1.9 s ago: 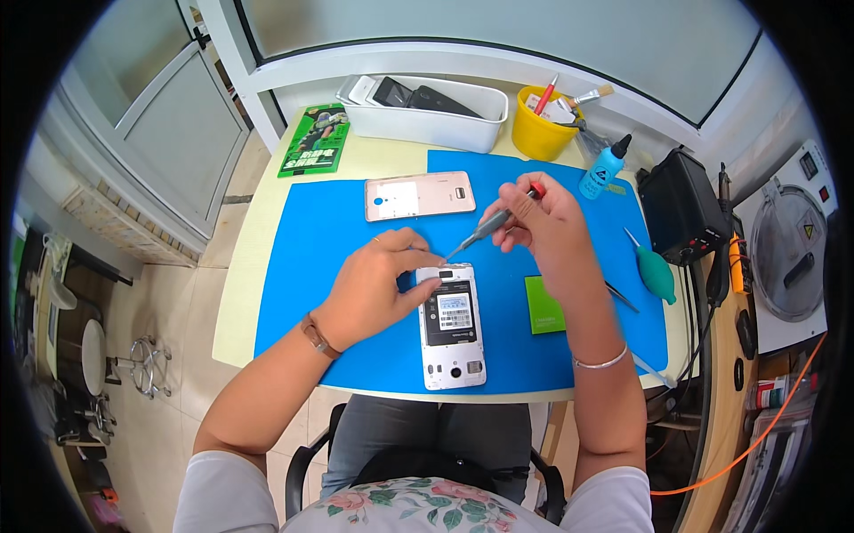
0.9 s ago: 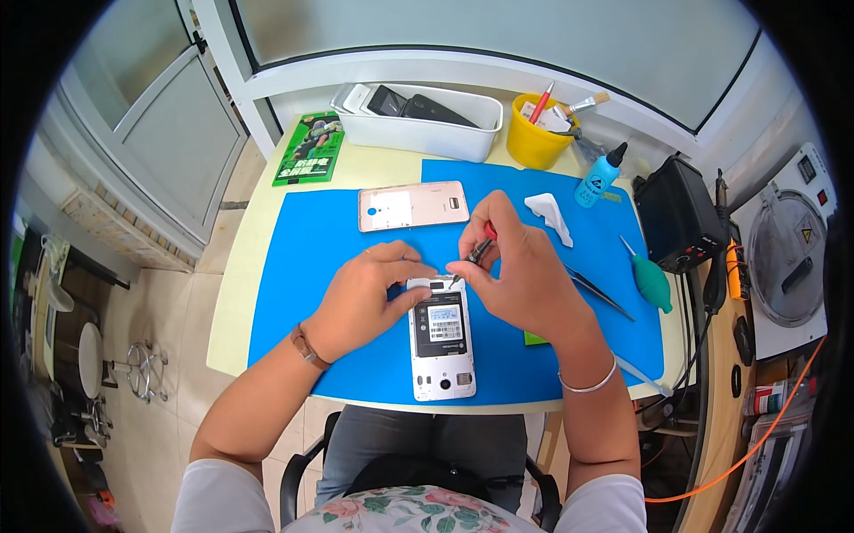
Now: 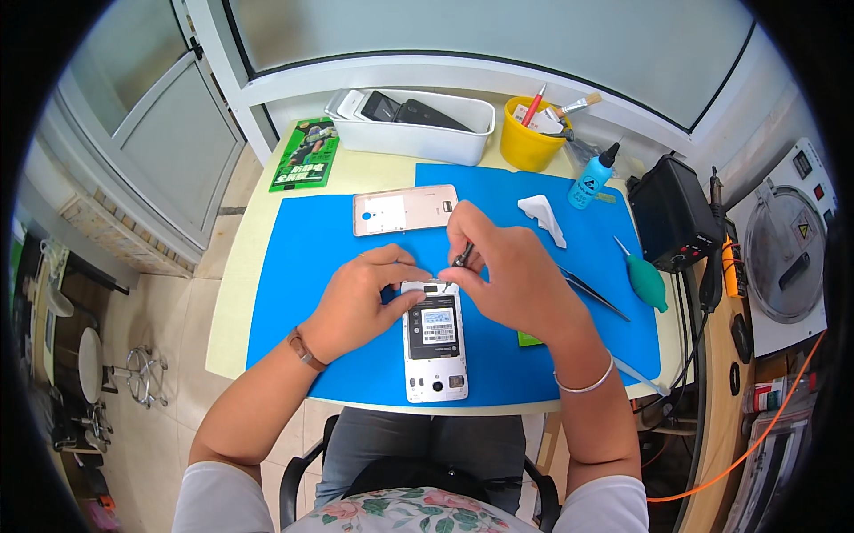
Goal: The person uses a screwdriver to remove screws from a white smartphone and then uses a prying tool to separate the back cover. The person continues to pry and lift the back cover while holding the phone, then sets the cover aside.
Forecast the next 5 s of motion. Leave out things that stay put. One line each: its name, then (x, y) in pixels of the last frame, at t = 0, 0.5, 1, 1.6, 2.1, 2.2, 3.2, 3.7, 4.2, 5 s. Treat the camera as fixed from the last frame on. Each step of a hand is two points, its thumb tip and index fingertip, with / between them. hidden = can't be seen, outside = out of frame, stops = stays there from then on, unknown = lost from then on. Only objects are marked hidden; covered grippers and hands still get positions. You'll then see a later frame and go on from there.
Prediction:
gray screwdriver with red cap: (463, 257) (467, 255) (466, 260) (467, 261) (465, 258) (465, 257) (466, 261) (466, 262) (481, 222) (465, 222)
left hand: (417, 299)/(425, 280) (418, 299)/(429, 280) (418, 300)/(429, 280) (419, 301)/(427, 282) (417, 301)/(428, 281) (417, 301)/(428, 282) (417, 303)/(427, 282) (416, 303)/(428, 281) (422, 281)/(422, 259) (404, 256)/(404, 250)
right hand: (439, 280)/(458, 249) (443, 276)/(468, 247) (446, 281)/(465, 252) (443, 280)/(467, 249) (438, 279)/(465, 249) (438, 276)/(464, 247) (462, 278)/(470, 247) (466, 279)/(471, 247) (465, 234)/(497, 210) (454, 226)/(489, 204)

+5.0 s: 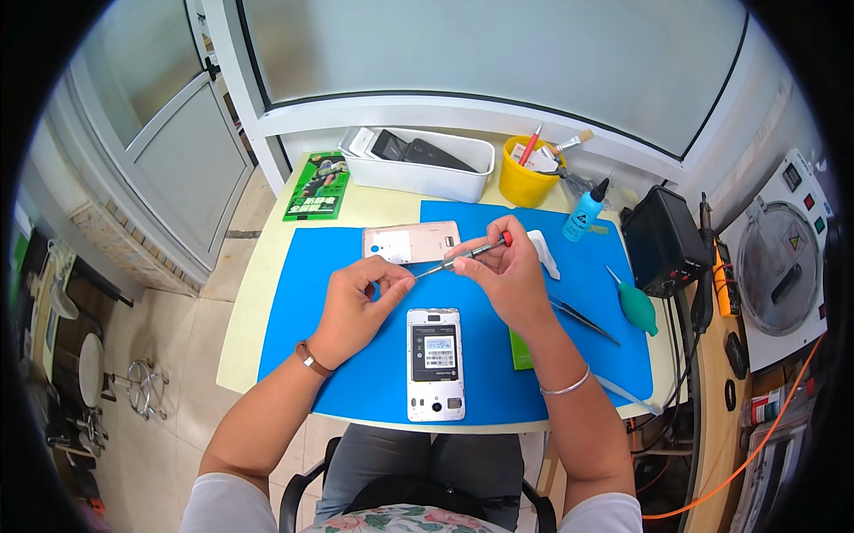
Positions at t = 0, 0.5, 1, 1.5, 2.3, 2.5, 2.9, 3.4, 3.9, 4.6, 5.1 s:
gray screwdriver with red cap: (466, 256) (480, 243) (479, 241) (481, 238) (475, 273) (471, 279) (476, 274) (477, 276) (465, 286) (461, 282) (455, 282)
left hand: (409, 286)/(409, 280) (385, 260)/(379, 257) (379, 263)/(375, 260) (403, 244)/(401, 241) (419, 334)/(414, 307) (423, 336)/(413, 313) stops
right hand: (455, 259)/(488, 239) (471, 241)/(504, 230) (469, 240)/(500, 228) (471, 237)/(502, 225) (452, 286)/(479, 255) (448, 296)/(471, 268) (453, 286)/(476, 263) (455, 288)/(477, 267) (448, 298)/(468, 279) (450, 297)/(457, 275) (439, 298)/(444, 270)

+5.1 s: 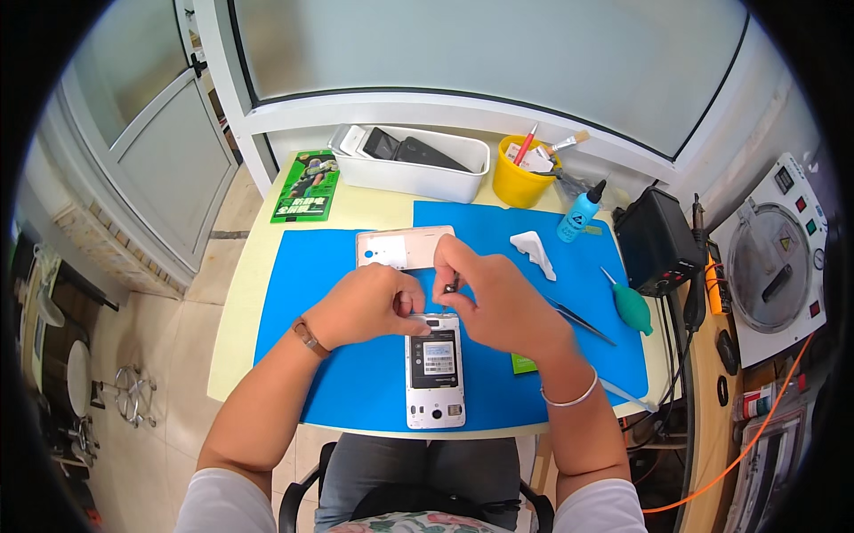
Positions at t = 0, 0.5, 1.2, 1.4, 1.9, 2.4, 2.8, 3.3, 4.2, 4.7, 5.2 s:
gray screwdriver with red cap: (451, 286) (466, 280) (467, 279) (464, 297) (467, 290) (463, 299) (465, 291) (468, 285) (462, 288) (467, 286) (471, 281)
white smartphone: (435, 370) (433, 371) (434, 369) (434, 369) (422, 372) (418, 374) (418, 374) (435, 371) stops
right hand: (435, 303)/(441, 275) (438, 290)/(469, 268) (449, 291)/(466, 271) (460, 302)/(477, 292) (448, 302)/(465, 285) (444, 316)/(465, 292) (447, 310)/(468, 284) (448, 295)/(465, 276) (444, 303)/(463, 279) (444, 305)/(463, 275) (450, 296)/(470, 275)

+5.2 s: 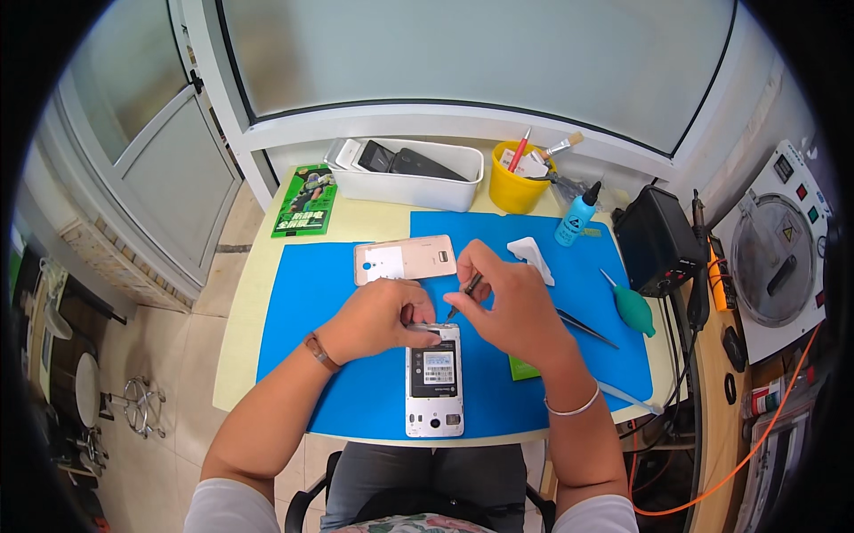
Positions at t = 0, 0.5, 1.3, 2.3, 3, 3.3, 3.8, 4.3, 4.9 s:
gray screwdriver with red cap: (468, 289) (468, 290) (465, 294) (466, 293) (466, 290) (461, 293) (462, 295) (465, 294) (481, 265)
left hand: (433, 342)/(421, 328) (434, 343)/(422, 328) (434, 343)/(423, 327) (432, 343)/(422, 327) (431, 344)/(421, 328) (431, 343)/(421, 327) (431, 343)/(423, 328) (432, 344)/(424, 327) (436, 308)/(433, 302)
right hand: (448, 305)/(467, 283) (449, 312)/(469, 281) (444, 316)/(464, 285) (448, 312)/(467, 285) (453, 308)/(466, 285) (441, 310)/(459, 284) (456, 311)/(459, 283) (458, 308)/(463, 280) (470, 276)/(490, 249)

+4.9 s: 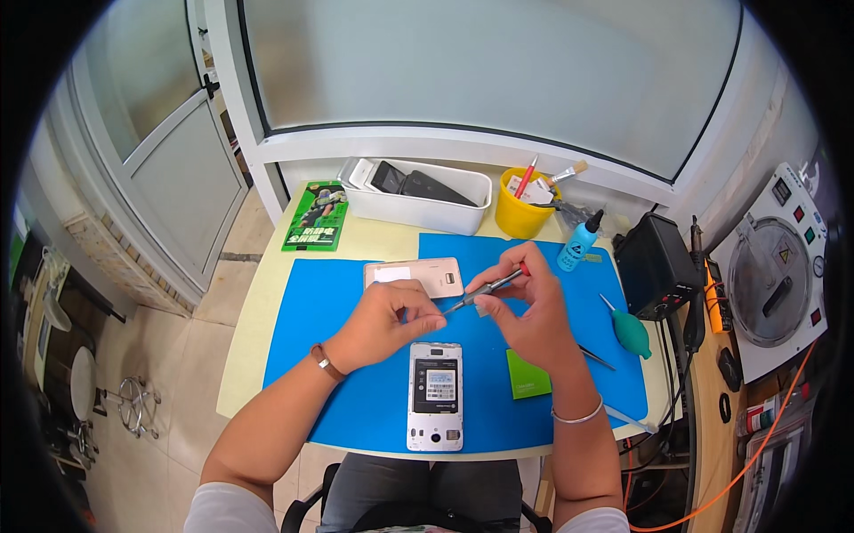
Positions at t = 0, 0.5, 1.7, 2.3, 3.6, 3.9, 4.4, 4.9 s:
gray screwdriver with red cap: (487, 288) (496, 275) (479, 303) (455, 321) (443, 342) (445, 343) (453, 329) (458, 326)
left hand: (441, 327)/(439, 322) (396, 273)/(391, 270) (419, 362)/(409, 340) (416, 364)/(413, 347) (422, 368)/(418, 350) (420, 366)/(416, 350) (418, 375)/(417, 351) (419, 377)/(419, 350)
right hand: (476, 298)/(496, 273) (486, 281)/(509, 262) (456, 314)/(484, 286) (436, 335)/(464, 310) (430, 356)/(443, 339) (432, 352)/(441, 337) (431, 350)/(451, 321) (440, 343)/(458, 314)

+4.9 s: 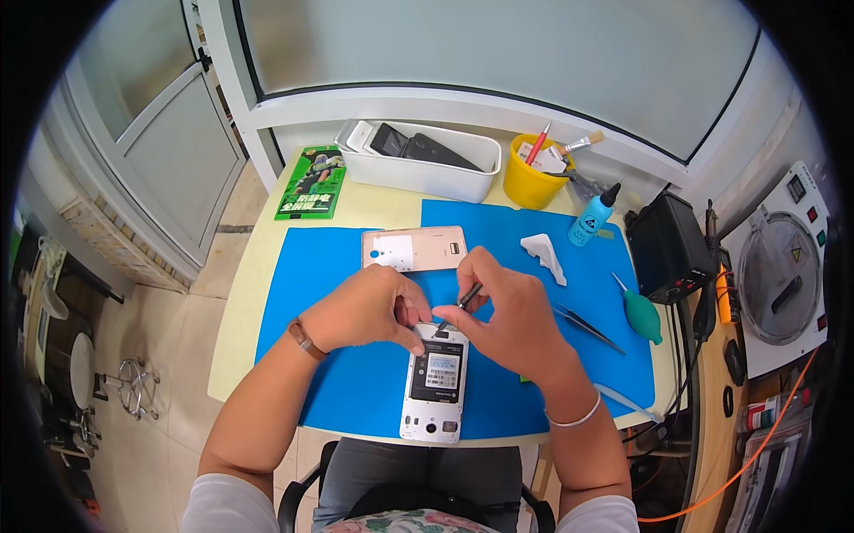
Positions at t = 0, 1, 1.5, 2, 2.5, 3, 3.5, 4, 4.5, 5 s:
gray screwdriver with red cap: (463, 301) (465, 305) (462, 304) (457, 310) (468, 298) (503, 247) (495, 249) (498, 246) (498, 248) (517, 246)
left hand: (419, 356)/(420, 326) (422, 346)/(421, 325) (422, 346)/(421, 325) (422, 345)/(423, 324) (422, 345)/(423, 326) (430, 286)/(430, 270) (437, 281)/(435, 264) (415, 264)/(414, 259) (401, 255)/(392, 249) (424, 346)/(432, 306)
right hand: (443, 319)/(464, 288) (441, 324)/(461, 295) (446, 325)/(459, 295) (455, 326)/(457, 304) (461, 311)/(480, 292) (492, 253)/(533, 241) (484, 257)/(525, 241) (488, 256)/(528, 243) (485, 254)/(523, 241) (525, 232)/(557, 233)

